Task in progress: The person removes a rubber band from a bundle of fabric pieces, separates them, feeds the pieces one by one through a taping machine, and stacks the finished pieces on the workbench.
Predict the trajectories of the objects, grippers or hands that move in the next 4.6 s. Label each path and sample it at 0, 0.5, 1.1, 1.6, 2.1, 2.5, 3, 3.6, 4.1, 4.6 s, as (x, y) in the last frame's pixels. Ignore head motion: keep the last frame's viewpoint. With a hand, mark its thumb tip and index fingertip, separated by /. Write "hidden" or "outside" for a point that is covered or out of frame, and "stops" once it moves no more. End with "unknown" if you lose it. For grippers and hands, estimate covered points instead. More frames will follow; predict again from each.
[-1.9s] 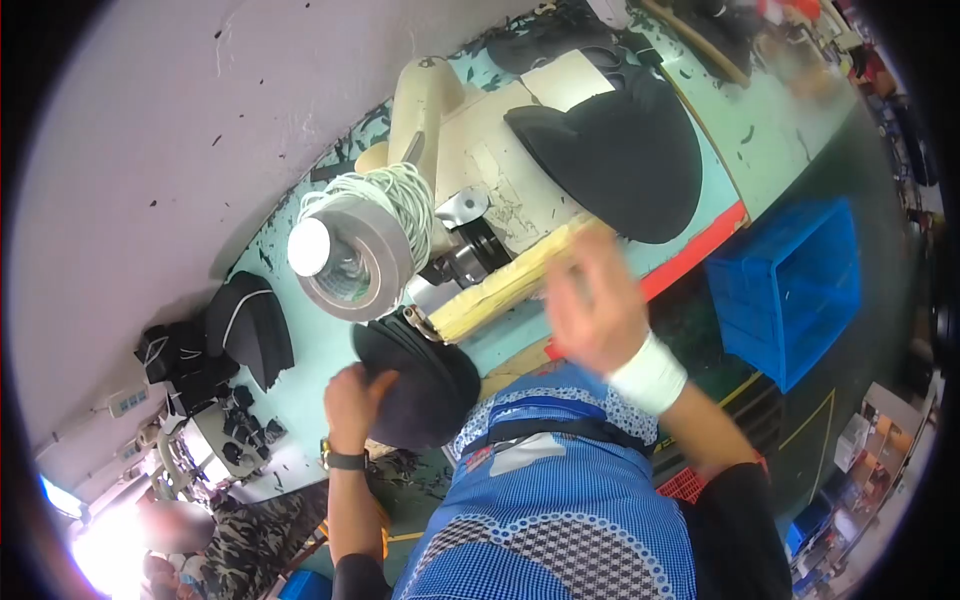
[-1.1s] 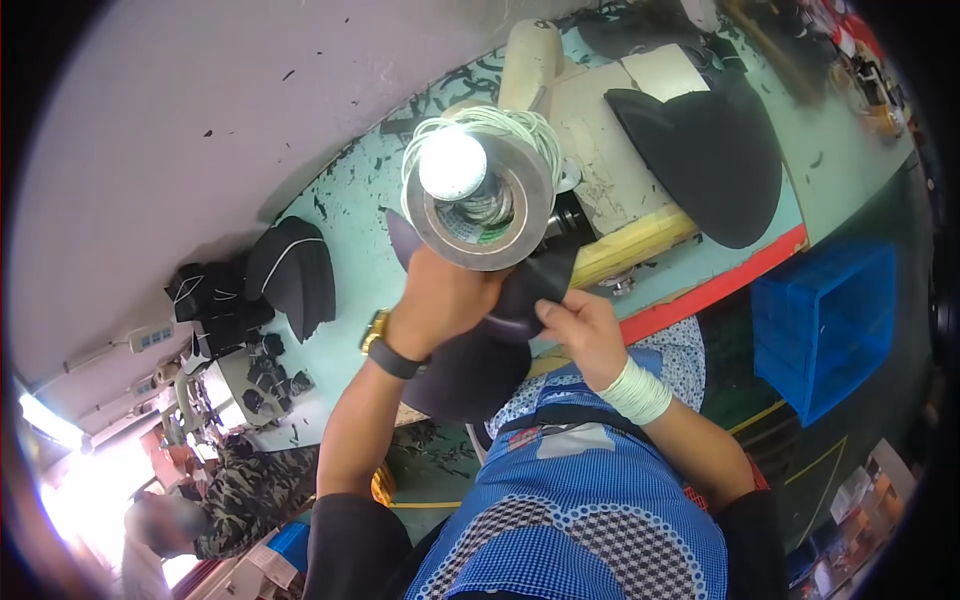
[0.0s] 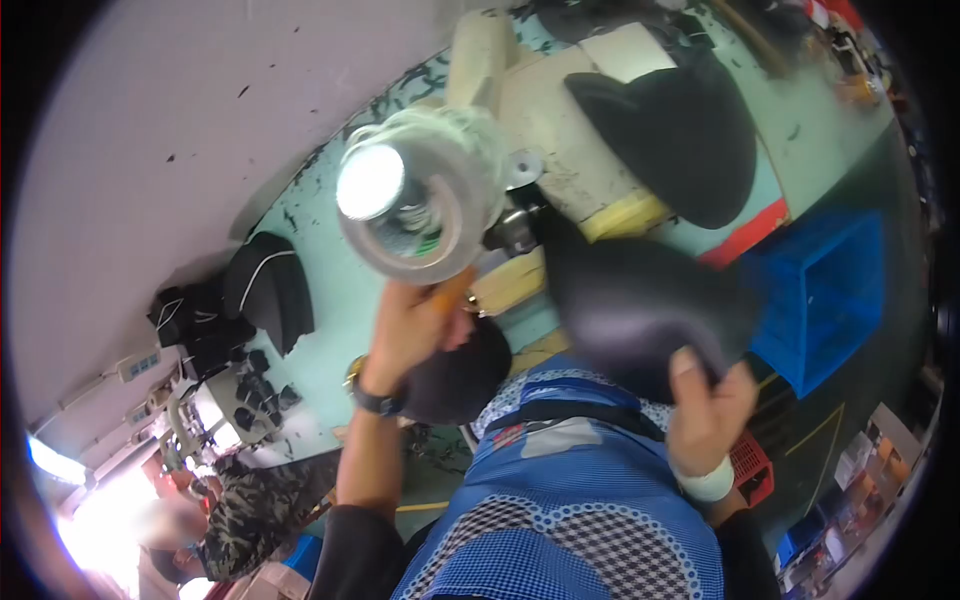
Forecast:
black fabric piece: (642, 307) (683, 144) (683, 144) (683, 144) (683, 144) (683, 144) hidden hidden hidden hidden
black fabric piece: (456, 378) (468, 375) (511, 316) (560, 254) (556, 259) (553, 261) (682, 147) stops
black fabric piece: hidden hidden hidden (454, 378) (454, 378) (454, 378) (454, 378) (505, 359) (509, 307) (552, 264)
left hand: (463, 280)/(464, 304) (464, 368)/(449, 361) (490, 264)/(478, 264) (476, 256)/(481, 267) (479, 256)/(486, 274) (480, 257)/(485, 276) (433, 300)/(426, 315) (483, 348)/(483, 341) (498, 261)/(487, 254) (485, 265)/(488, 282)
right hand: (656, 362)/(643, 338) (536, 339)/(532, 329) (524, 331)/(517, 332) (612, 248)/(604, 231) (616, 269)/(595, 225) (614, 261)/(587, 216) (741, 254)/(764, 200) (533, 322)/(549, 346) (522, 316)/(524, 325) (613, 252)/(594, 219)

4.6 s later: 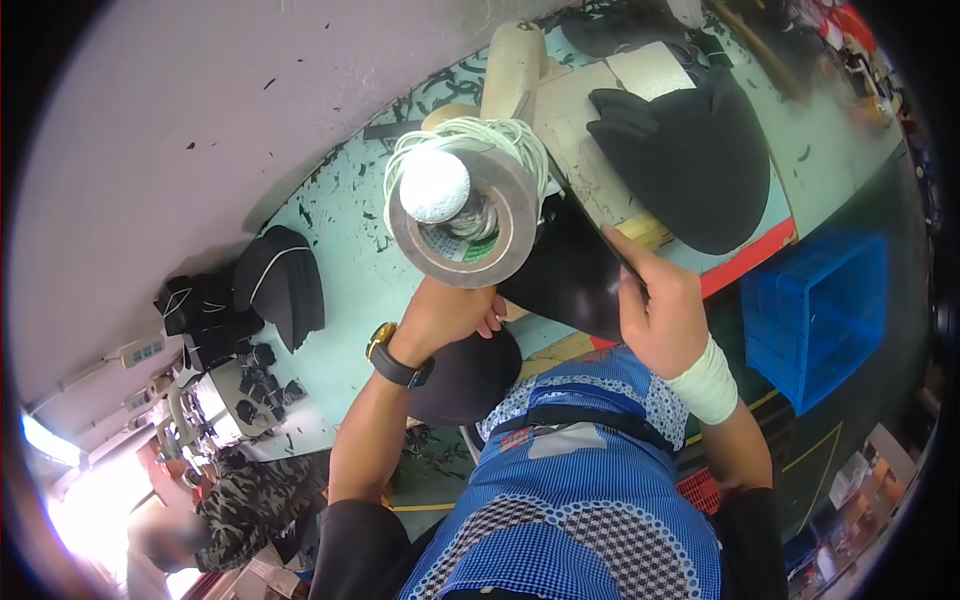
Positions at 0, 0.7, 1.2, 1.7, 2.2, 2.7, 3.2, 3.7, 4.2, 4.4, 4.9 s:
black fabric piece: (570, 273) (697, 168) (697, 168) (697, 168) (697, 168) (697, 168) (697, 168) hidden hidden hidden hidden
black fabric piece: (468, 381) (468, 381) (500, 377) (609, 297) (612, 254) (585, 259) (823, 277) (698, 161) stops
black fabric piece: hidden hidden hidden (471, 373) (471, 373) (471, 373) (471, 373) (471, 373) (502, 365) (479, 355) (559, 343)
left hand: (504, 271)/(505, 287) (422, 349)/(406, 351) (496, 352)/(497, 350) (514, 313)/(515, 307) (520, 275)/(524, 284) (514, 276)/(518, 289) (478, 288)/(482, 312) (421, 341)/(403, 330) (496, 349)/(497, 337) (481, 308)/(480, 297) (514, 306)/(509, 302)
right hand: (630, 265)/(613, 232) (668, 256)/(657, 216) (529, 301)/(530, 322) (648, 318)/(638, 305) (652, 285)/(642, 268) (636, 272)/(618, 230) (756, 322)/(784, 275) (680, 227)/(679, 194) (538, 304)/(535, 315) (536, 293)/(528, 310) (596, 332)/(587, 326)

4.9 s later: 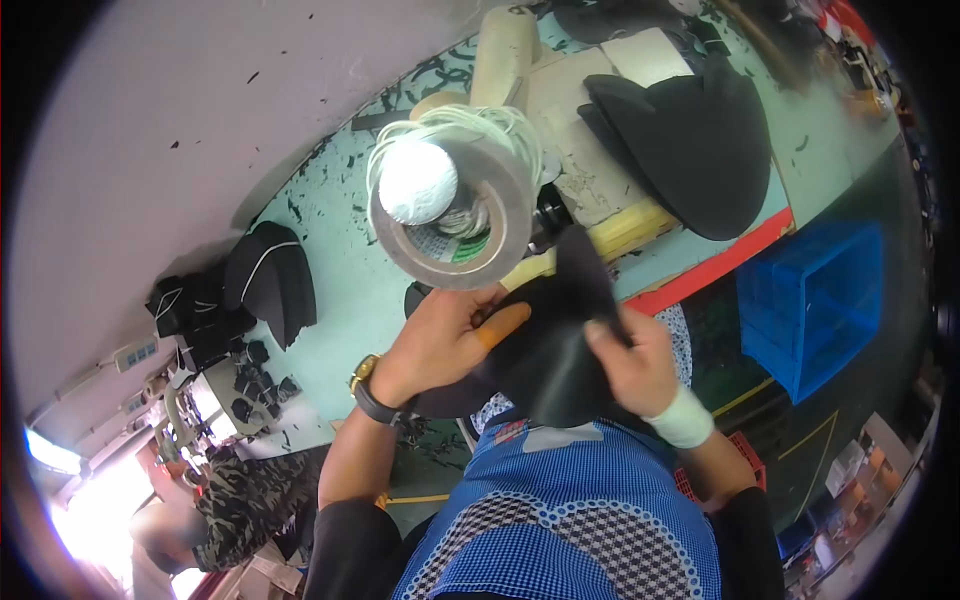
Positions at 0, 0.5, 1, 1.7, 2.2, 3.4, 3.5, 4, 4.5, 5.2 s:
black fabric piece: (555, 337) (573, 253) (726, 161) (704, 163) (704, 163) hidden hidden hidden hidden hidden
black fabric piece: hidden (458, 376) (458, 376) (486, 358) (588, 316) (700, 160) stops
black fabric piece: hidden hidden hidden hidden hidden (463, 364) (463, 364) (494, 359) (590, 308) (636, 292)
left hand: (508, 300)/(503, 295) (502, 258)/(501, 277) (446, 325)/(417, 327) (479, 332)/(482, 335) (515, 313)/(512, 316) (425, 314)/(401, 310) (428, 333)/(408, 330) (485, 342)/(486, 339) (517, 303)/(509, 300) (517, 255)/(521, 285)
right hand: (593, 326)/(583, 319) (619, 229)/(613, 211) (734, 211)/(745, 167) (529, 318)/(525, 336) (624, 331)/(622, 331) (702, 250)/(703, 205) (691, 284)/(698, 242) (532, 311)/(533, 321) (631, 311)/(624, 312) (647, 333)/(638, 322)

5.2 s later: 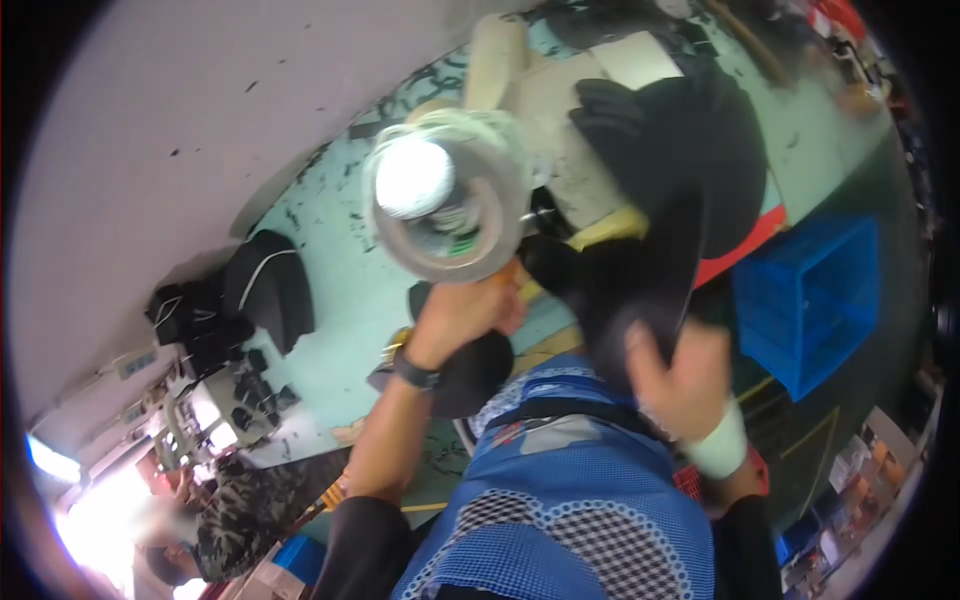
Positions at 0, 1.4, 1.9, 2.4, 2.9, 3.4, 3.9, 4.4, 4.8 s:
stack of black fabric pieces: (687, 153) (697, 92) (777, 58) (659, 123) (664, 142) stops
black fabric piece: (468, 375) (468, 375) (468, 375) (468, 375) (497, 367) (510, 326) (587, 240) (575, 236) (590, 244)
left hand: (512, 258)/(517, 288) (621, 106)/(571, 82) (701, 158)/(699, 166) (424, 335)/(391, 332) (481, 361)/(477, 351) (507, 262)/(493, 258) (495, 270)/(494, 291) (480, 268)/(483, 287) (486, 265)/(486, 278)
right hand: (642, 331)/(633, 320) (765, 115)/(748, 80) (814, 123)/(822, 95) (641, 197)/(653, 160) (526, 341)/(529, 343) (534, 312)/(526, 327) (617, 258)/(620, 252) (609, 248)/(607, 240) (604, 252)/(601, 250)

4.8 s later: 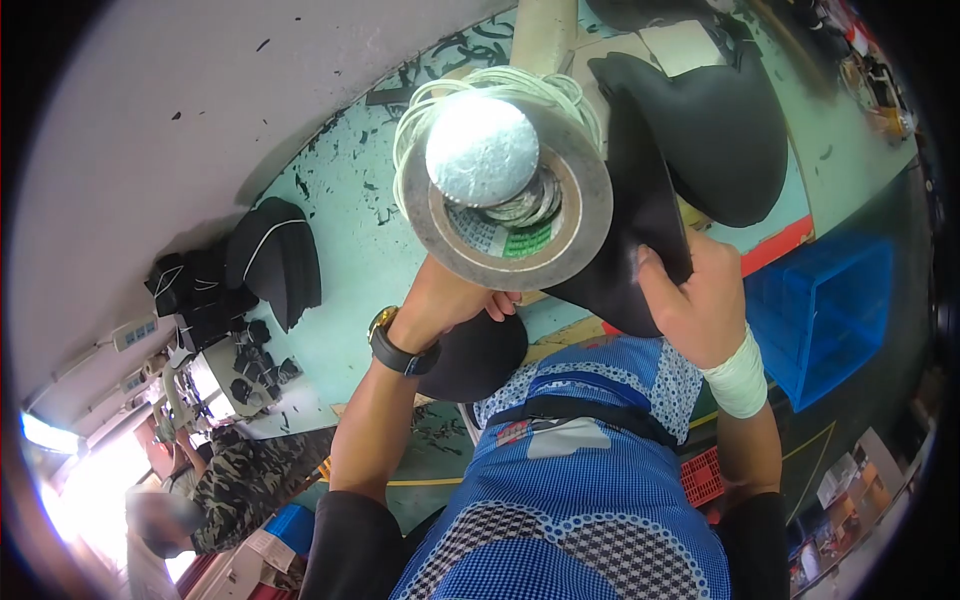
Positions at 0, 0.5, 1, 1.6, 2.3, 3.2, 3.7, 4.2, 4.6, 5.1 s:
stack of black fabric pieces: (717, 138) (717, 138) (717, 138) (717, 138) (717, 138) (717, 138) (717, 138) (717, 138) (705, 127) (730, 118)
black fabric piece: (633, 240) (639, 357) (723, 209) (720, 167) (720, 167) (720, 167) hidden hidden hidden hidden
black fabric piece: (477, 360) (477, 360) (477, 360) (484, 359) (549, 327) (692, 307) (715, 131) (715, 131) (703, 129) (726, 122)
left hand: (513, 250)/(511, 264) (514, 245)/(513, 269) (421, 314)/(397, 310) (440, 369)/(433, 359) (539, 254)/(518, 252) (524, 256)/(526, 287) (444, 312)/(432, 317) (459, 347)/(424, 320) stops
right hand: (649, 252)/(644, 248) (676, 396)/(673, 367) (602, 204)/(581, 170) (526, 360)/(526, 352) (564, 318)/(561, 323) (702, 354)/(697, 337) (678, 187)/(713, 85) (670, 132)/(696, 46) (772, 107)/(798, 97) (647, 151)/(660, 61)

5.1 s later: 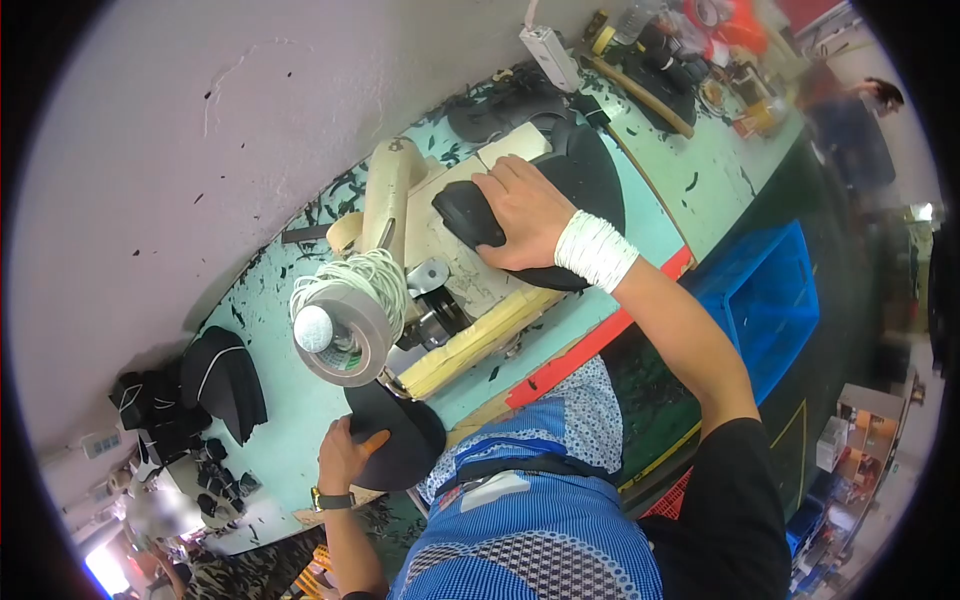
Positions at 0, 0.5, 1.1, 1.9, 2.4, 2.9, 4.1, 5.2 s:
stack of black fabric pieces: (547, 207) (544, 231) stops
black fabric piece: (396, 444) (395, 443) (404, 431) (488, 336) (519, 406) (572, 230) stops
black fabric piece: hidden hidden hidden (394, 444) (394, 444) (351, 476) (443, 460) (471, 391)
left hand: (386, 436)/(352, 421) (382, 445)/(379, 437) (386, 385)/(386, 389) (404, 363)/(413, 382) (424, 359)/(426, 382) (421, 451)/(406, 438) (419, 452)/(419, 446) (425, 404)/(423, 413)
right hand: (484, 256)/(484, 179) (436, 417)/(445, 398) (430, 367)/(439, 388) (505, 341)/(508, 341) (529, 422)/(531, 408) (492, 387)/(487, 355) (518, 394)/(516, 389) (513, 401)/(512, 401)

